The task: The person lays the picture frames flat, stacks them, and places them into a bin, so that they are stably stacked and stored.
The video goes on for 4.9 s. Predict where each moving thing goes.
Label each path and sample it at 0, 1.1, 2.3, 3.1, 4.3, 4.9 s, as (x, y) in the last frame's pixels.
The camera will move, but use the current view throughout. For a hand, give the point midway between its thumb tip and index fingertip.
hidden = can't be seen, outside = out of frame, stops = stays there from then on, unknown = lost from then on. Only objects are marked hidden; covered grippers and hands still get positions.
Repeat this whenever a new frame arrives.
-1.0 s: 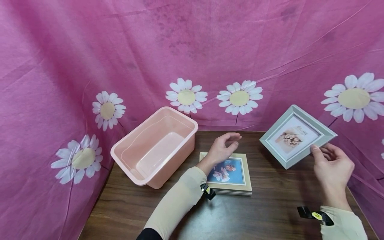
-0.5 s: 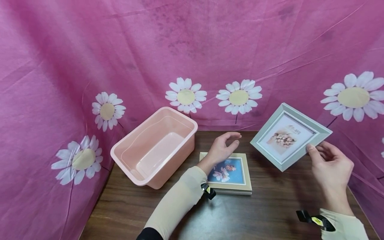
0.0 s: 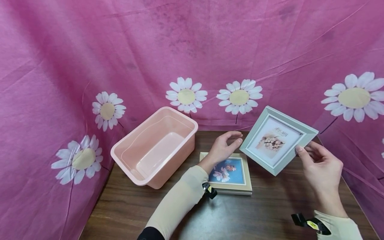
pale green picture frame: (277, 141) (262, 146) (261, 147) (267, 144) (255, 145) (251, 145)
left hand: (247, 138) (240, 135) (238, 143) (235, 153) (223, 153) (218, 151)
right hand: (307, 146) (292, 148) (292, 148) (298, 147) (297, 144) (296, 143)

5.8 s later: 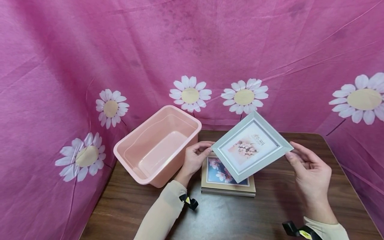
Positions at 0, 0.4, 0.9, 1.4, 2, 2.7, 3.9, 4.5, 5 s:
pale green picture frame: (250, 147) (249, 147) (248, 149) (246, 151) (242, 153) (236, 158) (229, 167) stops
left hand: (216, 149) (214, 148) (214, 148) (212, 146) (211, 146) (209, 148) (207, 152) stops
right hand: (297, 149) (294, 151) (293, 154) (290, 157) (284, 165) (275, 173) (261, 186) (260, 190) (261, 190)

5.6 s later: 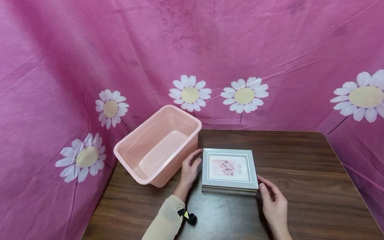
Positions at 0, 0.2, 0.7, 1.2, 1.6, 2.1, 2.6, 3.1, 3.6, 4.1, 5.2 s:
pale green picture frame: (229, 169) (229, 169) (229, 169) (230, 168) (230, 169) (231, 170) (231, 169) (233, 168) (232, 167) (232, 163) (234, 152)
stack of beige picture frames: (229, 191) (229, 191) (229, 191) (230, 190) (231, 191) (231, 194) (232, 193) (232, 193) (232, 192) (232, 190) (233, 182)
left hand: (205, 155) (205, 157) (205, 159) (206, 161) (207, 162) (208, 163) (208, 162) (209, 160) (209, 160) (207, 156) (205, 145)
right hand: (267, 182) (269, 178) (265, 166) (263, 164) (262, 166) (263, 168) (264, 166) (265, 165) (265, 163) (267, 159) (272, 145)

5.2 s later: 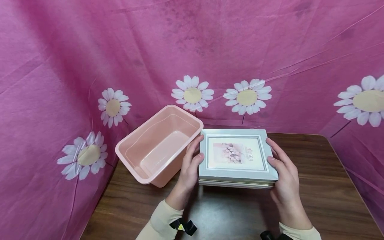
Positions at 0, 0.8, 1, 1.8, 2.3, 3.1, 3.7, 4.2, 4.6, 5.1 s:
pale green picture frame: (236, 154) (237, 146) (236, 143) (232, 132) (221, 124) (191, 118) (172, 121) (162, 124) (155, 125) (153, 127)
stack of beige picture frames: (236, 184) (238, 180) (237, 178) (235, 168) (226, 160) (201, 153) (185, 152) (176, 150) (171, 149) (169, 148)
left hand: (207, 146) (206, 140) (204, 137) (195, 127) (183, 120) (156, 119) (140, 126) (130, 130) (125, 133) (127, 137)
right hand: (274, 148) (279, 138) (278, 135) (275, 118) (264, 106) (229, 99) (206, 101) (191, 101) (181, 101) (176, 104)

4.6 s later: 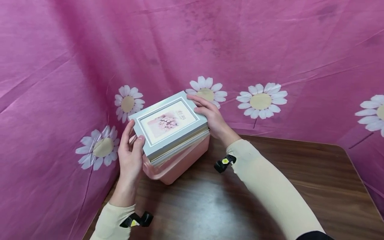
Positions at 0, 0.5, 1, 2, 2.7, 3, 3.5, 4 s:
pale green picture frame: (167, 123) (165, 125) (167, 125) (169, 129) (169, 132) stops
left hand: (139, 129) (140, 133) (144, 133) (149, 135) (152, 139) stops
right hand: (194, 101) (189, 104) (189, 106) (187, 112) (186, 115) stops

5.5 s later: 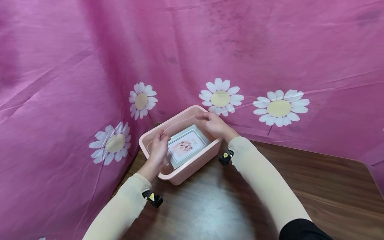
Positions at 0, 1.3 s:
right hand: (200, 119) (238, 134)

